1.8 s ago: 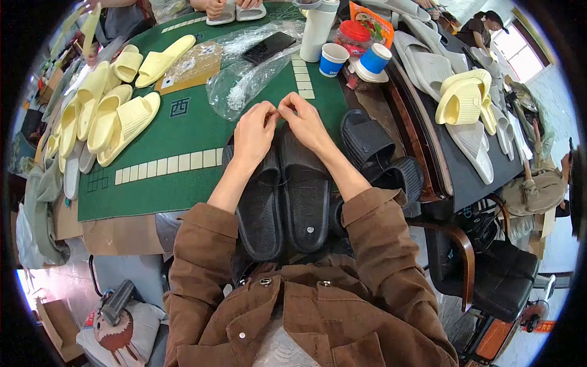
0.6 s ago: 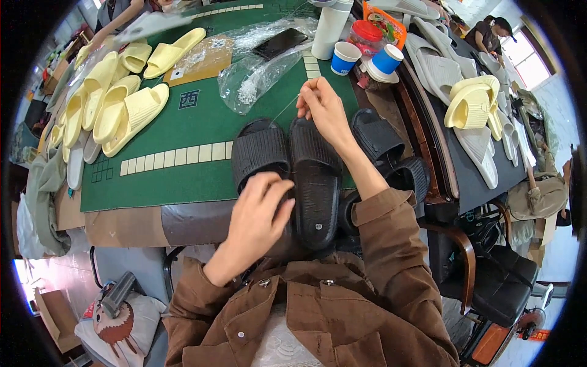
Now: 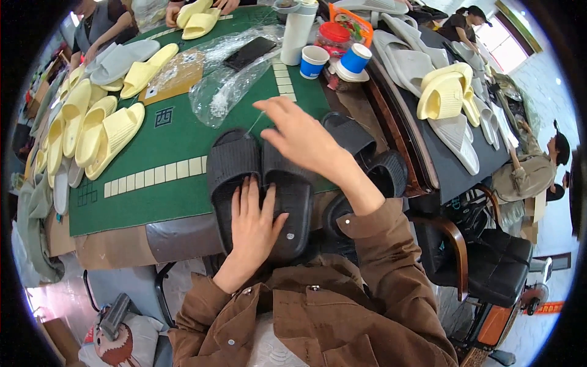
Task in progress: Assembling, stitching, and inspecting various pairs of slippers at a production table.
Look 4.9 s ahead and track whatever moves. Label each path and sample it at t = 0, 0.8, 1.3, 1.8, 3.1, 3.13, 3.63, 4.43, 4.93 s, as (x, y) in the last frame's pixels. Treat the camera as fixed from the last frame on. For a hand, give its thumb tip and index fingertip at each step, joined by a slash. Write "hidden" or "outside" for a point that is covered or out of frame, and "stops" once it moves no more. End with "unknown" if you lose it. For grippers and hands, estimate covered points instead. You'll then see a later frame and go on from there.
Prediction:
black slipper (left foot): (235, 188) (181, 204) (168, 211) (152, 220) (33, 195) (42, 183) (52, 191) stops
black slipper (right foot): (288, 197) (233, 203) (215, 206) (197, 214) (56, 188) (65, 179) (70, 175) stops
black slipper (left foot): (352, 145) (352, 145) (297, 173) (279, 192) (261, 201) (262, 197) (255, 199) (243, 192) (234, 198)
black slipper (right foot): (381, 182) (371, 180) (356, 136) (302, 151) (297, 161) (298, 159) (297, 175) (295, 180) (303, 197)
yellow slipper (left foot): (448, 76) (448, 76) (448, 76) (448, 76) (448, 76) (448, 76) (448, 76) (442, 77) (366, 148)
yellow slipper (right foot): (441, 98) (441, 98) (441, 98) (441, 98) (441, 98) (441, 98) (441, 98) (439, 123) (375, 186)
thin clear plastic tie: (255, 122) (194, 149) (194, 149) (194, 149) hidden hidden hidden hidden hidden
left hand: (281, 216)/(272, 186) (224, 228)/(214, 205) (208, 229)/(198, 208) (187, 239)/(186, 216) (50, 196)/(45, 190) (57, 190)/(52, 184) (150, 171)/(143, 147) (280, 188)/(279, 171) (268, 191)/(276, 179)
right hand: (268, 129)/(262, 106) (344, 162)/(351, 159) (363, 148)/(343, 126) (313, 174)/(295, 147) (279, 184)/(265, 158) (278, 183)/(266, 156) (371, 140)/(370, 124) (440, 147)/(466, 113) (393, 203)/(384, 160)

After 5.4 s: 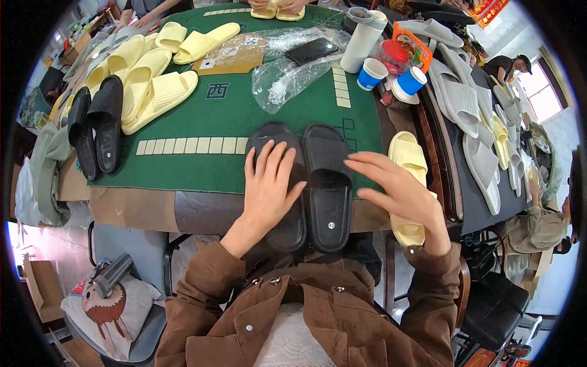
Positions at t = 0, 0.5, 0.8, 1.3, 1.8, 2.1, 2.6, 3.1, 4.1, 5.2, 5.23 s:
black slipper (left foot): (277, 186) (291, 196) stops
thin clear plastic tie: (289, 139) (291, 144) (297, 144) (316, 121) (317, 127) (314, 124) (306, 118) (306, 125) (303, 126) (307, 132) (308, 132)
left hand: (297, 182)/(291, 152) (314, 195)/(312, 166) (315, 194)/(311, 167) (306, 134)/(302, 131) (308, 128)/(305, 130) (308, 129)/(305, 129) (307, 131)/(304, 131) (305, 134)/(302, 135) (297, 131)/(291, 133) stops
right hand: (363, 193)/(351, 163) (304, 137)/(306, 127) (311, 137)/(308, 128) (326, 130)/(325, 127) (322, 137)/(322, 132) (318, 140)/(321, 136) (311, 111)/(311, 111) (289, 108)/(281, 100) (272, 99)/(260, 87) (269, 102)/(256, 90) (270, 103)/(256, 91)

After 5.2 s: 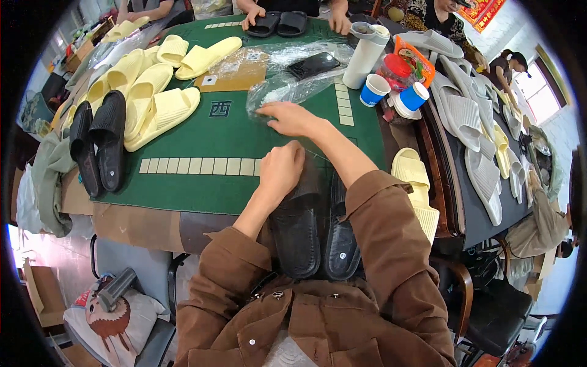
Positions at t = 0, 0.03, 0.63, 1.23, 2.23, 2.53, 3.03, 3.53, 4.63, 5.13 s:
black slipper (left foot): (296, 217) (296, 217) (296, 217) (296, 217) (296, 217) (296, 217) (296, 217) (296, 217) (138, 194) (106, 183)
black slipper (right foot): (341, 228) (341, 228) (341, 228) (341, 228) (341, 228) (341, 228) (341, 228) (341, 228) (189, 184) (140, 177)
yellow slipper (left foot): (411, 180) (411, 180) (411, 180) (411, 180) (411, 180) (411, 180) (411, 180) (411, 180) (395, 180) (383, 165)
yellow slipper (right foot): (424, 218) (424, 218) (424, 218) (424, 218) (424, 218) (424, 218) (424, 218) (424, 218) (394, 222) (381, 201)
thin clear plastic tie: (310, 151) (311, 152) (311, 152) (312, 139) (309, 144) (309, 139) (330, 151) (332, 159) hidden hidden
left hand: (300, 150)/(296, 152) (299, 149)/(296, 152) (299, 148)/(296, 151) (311, 148)/(306, 147) (303, 141)/(300, 141) (301, 136)/(299, 138) (317, 144)/(315, 140) (305, 238)/(314, 211) (181, 209)/(168, 194) (135, 171)/(126, 163)
right hand: (271, 120)/(258, 108) (272, 120)/(258, 109) (323, 155)/(324, 148) (318, 146)/(319, 144) (313, 157)/(317, 153) (314, 151)/(318, 148) (340, 164)/(342, 158) (414, 241)/(429, 200) (408, 229)/(418, 186) (397, 217)/(406, 173)

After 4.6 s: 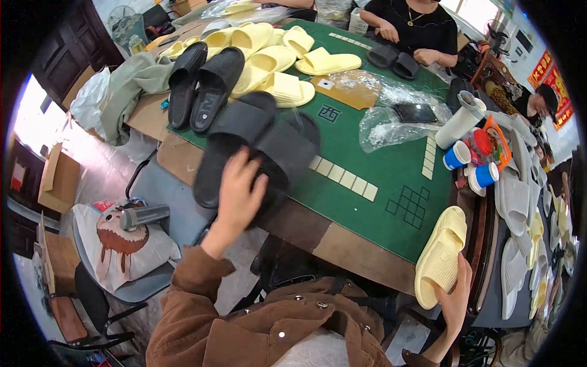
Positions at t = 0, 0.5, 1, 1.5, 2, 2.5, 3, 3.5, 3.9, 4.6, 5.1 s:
black slipper (left foot): (229, 147) (192, 122) (220, 78) (235, 61) (239, 64) stops
black slipper (right foot): (283, 163) (229, 134) (250, 93) (261, 80) (265, 76) stops
yellow slipper (left foot): (446, 240) (441, 222) (443, 215) (443, 215) (419, 205) (398, 219) (376, 220) (373, 227) (377, 234) (383, 229) (383, 229)
yellow slipper (right foot): (437, 271) (433, 244) (434, 229) (433, 228) (425, 231) (406, 273) (419, 273) (429, 236) (436, 227) stops
thin clear plastic tie: hidden hidden hidden hidden hidden hidden hidden hidden hidden (373, 136) (360, 144)
left hand: (263, 180)/(257, 162) (226, 127)/(220, 116) (249, 85)/(243, 79) (256, 78)/(258, 69) (331, 139)/(344, 126) (397, 216)/(405, 194) (384, 213)/(398, 197) (381, 222)/(392, 199) (388, 234)/(406, 219) (370, 173)/(378, 158) (372, 155)/(375, 134)
right hand: (437, 287)/(462, 253) (434, 273)/(457, 237) (431, 276)/(455, 240) (429, 275)/(456, 243) (402, 272)/(422, 232) (389, 298)/(395, 261) (438, 255)/(434, 245) (403, 192)/(399, 186) (382, 144)/(379, 134) (375, 139)/(374, 134) (352, 153)/(352, 148)

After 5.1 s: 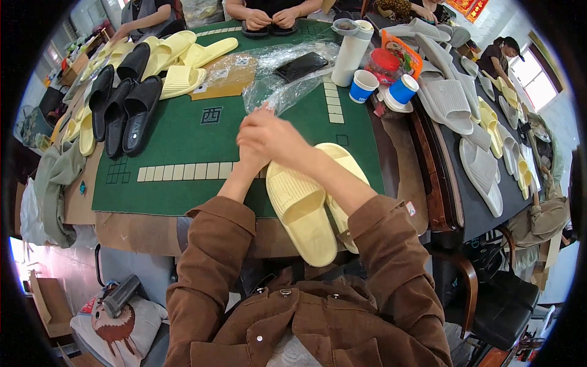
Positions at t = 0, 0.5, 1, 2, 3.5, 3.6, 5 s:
yellow slipper (left foot): (301, 207) (301, 207) (301, 207) (301, 207) (283, 198) stops
yellow slipper (right foot): (344, 183) (344, 183) (344, 183) (344, 183) (331, 212) stops
thin clear plastic tie: (248, 130) (256, 225) (293, 256) (393, 266) (315, 218) (314, 218) (309, 214)
left hand: (274, 130)/(268, 109) (280, 132)/(275, 111) (284, 193)/(296, 182) (329, 281)/(340, 273) (325, 260)/(332, 226) (326, 260)/(331, 227) (312, 254)/(318, 231)
right hand: (244, 144)/(242, 140) (223, 321)/(206, 318) (314, 252)/(299, 247) (418, 204)/(415, 199) (332, 197)/(320, 198) (331, 196)/(319, 199) (317, 221)/(320, 209)

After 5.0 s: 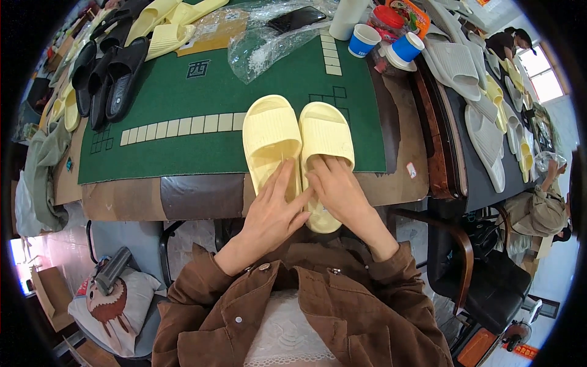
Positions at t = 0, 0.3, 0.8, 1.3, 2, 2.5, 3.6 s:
yellow slipper (left foot): (272, 150) (272, 151) (273, 149) (272, 150) (273, 151) (285, 168) (285, 168)
yellow slipper (right foot): (327, 162) (326, 163) (326, 167) (324, 168) (324, 168) (330, 174) (330, 174)
thin clear plastic tie: (301, 170) (299, 152) (297, 126) (295, 103) (280, 95) (296, 95) (303, 88)
left hand: (305, 213)/(311, 188) (310, 192)/(311, 165) (313, 184)/(316, 158) (312, 183)/(315, 158) (312, 184)/(317, 157) (301, 159)/(303, 132) (297, 90)/(298, 92)
right hand: (310, 178)/(313, 164) (325, 185)/(324, 166) (333, 110)/(333, 109) (294, 95)/(292, 91) (280, 88)/(287, 91) (297, 79)/(300, 84) (312, 83)/(310, 80)

